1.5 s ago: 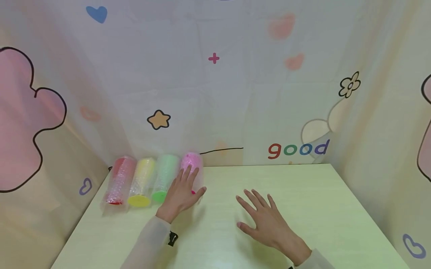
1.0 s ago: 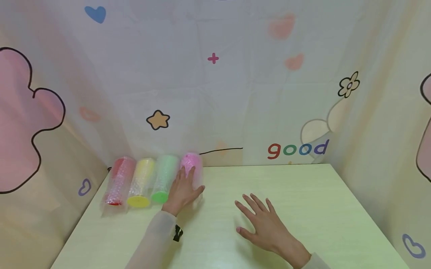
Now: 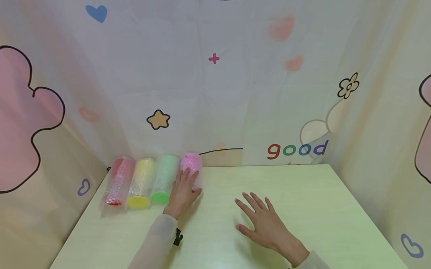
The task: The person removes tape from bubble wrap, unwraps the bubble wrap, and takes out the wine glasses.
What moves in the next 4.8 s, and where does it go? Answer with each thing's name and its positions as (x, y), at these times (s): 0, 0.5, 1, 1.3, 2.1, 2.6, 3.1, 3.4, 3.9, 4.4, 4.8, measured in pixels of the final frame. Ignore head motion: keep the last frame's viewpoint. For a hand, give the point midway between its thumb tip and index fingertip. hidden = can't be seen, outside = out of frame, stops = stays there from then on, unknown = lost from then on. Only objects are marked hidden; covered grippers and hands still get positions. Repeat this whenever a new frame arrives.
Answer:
pink plastic wine glass: (191, 173) (195, 178) (205, 187) (212, 194) (222, 205) (222, 206) (222, 207) (226, 209) (229, 210) (233, 210) (234, 210)
clear bubble wrap sheet: (191, 176) (195, 181) (206, 190) (212, 197) (223, 208) (223, 210) (223, 211) (227, 213) (230, 214) (234, 214) (235, 214)
left hand: (202, 177) (208, 182) (217, 193) (223, 200) (232, 210) (223, 203) (218, 202) (222, 205) (226, 207) (232, 207) (233, 208)

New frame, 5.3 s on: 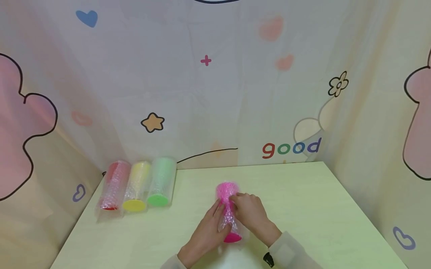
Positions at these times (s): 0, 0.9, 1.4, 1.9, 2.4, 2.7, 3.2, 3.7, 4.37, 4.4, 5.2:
left hand: (228, 208) (229, 207) (230, 207) (228, 208) (226, 201) (229, 199) (232, 197) (232, 192) stops
right hand: (233, 198) (233, 199) (232, 198) (234, 195) (232, 194) (234, 192) (234, 188) (236, 182) (239, 181) (239, 181) (245, 179)

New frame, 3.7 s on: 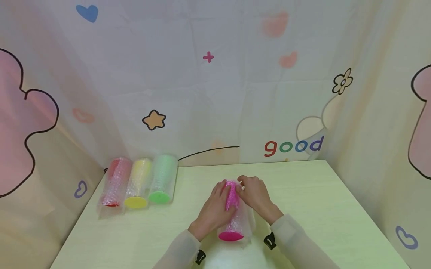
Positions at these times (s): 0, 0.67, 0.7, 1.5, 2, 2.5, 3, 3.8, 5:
pink plastic wine glass: (230, 209) (229, 209) (229, 209) (229, 211) (229, 212) (228, 212) (227, 212) (226, 213) (223, 215)
right hand: (238, 180) (240, 179) (240, 179) (247, 178) (251, 179) (253, 180) (242, 179) (240, 179) (244, 178)

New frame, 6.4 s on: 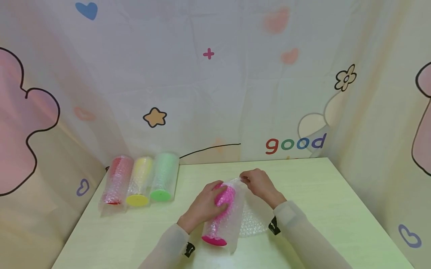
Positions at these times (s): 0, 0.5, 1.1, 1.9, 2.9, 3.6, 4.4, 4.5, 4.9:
left hand: (229, 191) (224, 190) (234, 191) (234, 195) (221, 191) (220, 191) (236, 195) (235, 195) (230, 195)
right hand: (241, 177) (244, 177) (245, 177) (242, 180) (250, 179) (256, 179) (240, 178) stops

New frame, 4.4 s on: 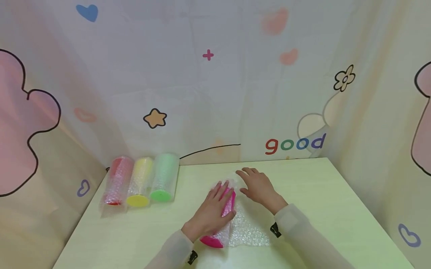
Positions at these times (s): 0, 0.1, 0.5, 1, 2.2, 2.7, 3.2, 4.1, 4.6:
pink plastic wine glass: (220, 214) (219, 214) (217, 214) (215, 214) (217, 217) (218, 214) (219, 215) (230, 225) (230, 225)
left hand: (235, 195) (235, 195) (230, 195) (221, 194) (218, 178) (211, 178) (203, 177) (206, 179) (213, 200)
right hand: (240, 178) (239, 178) (242, 176) (250, 174) (253, 174) (257, 175) (264, 175) (264, 173) (260, 189)

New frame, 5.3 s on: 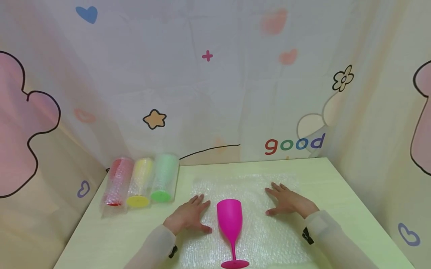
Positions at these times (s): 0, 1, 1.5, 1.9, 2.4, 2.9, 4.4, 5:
pink plastic wine glass: (231, 229) (231, 229) (236, 230) (235, 230) (234, 229) (233, 229) (217, 184) (216, 167)
left hand: (213, 210) (226, 226) (235, 241) (238, 246) (239, 245) (236, 245) (224, 197) (223, 180)

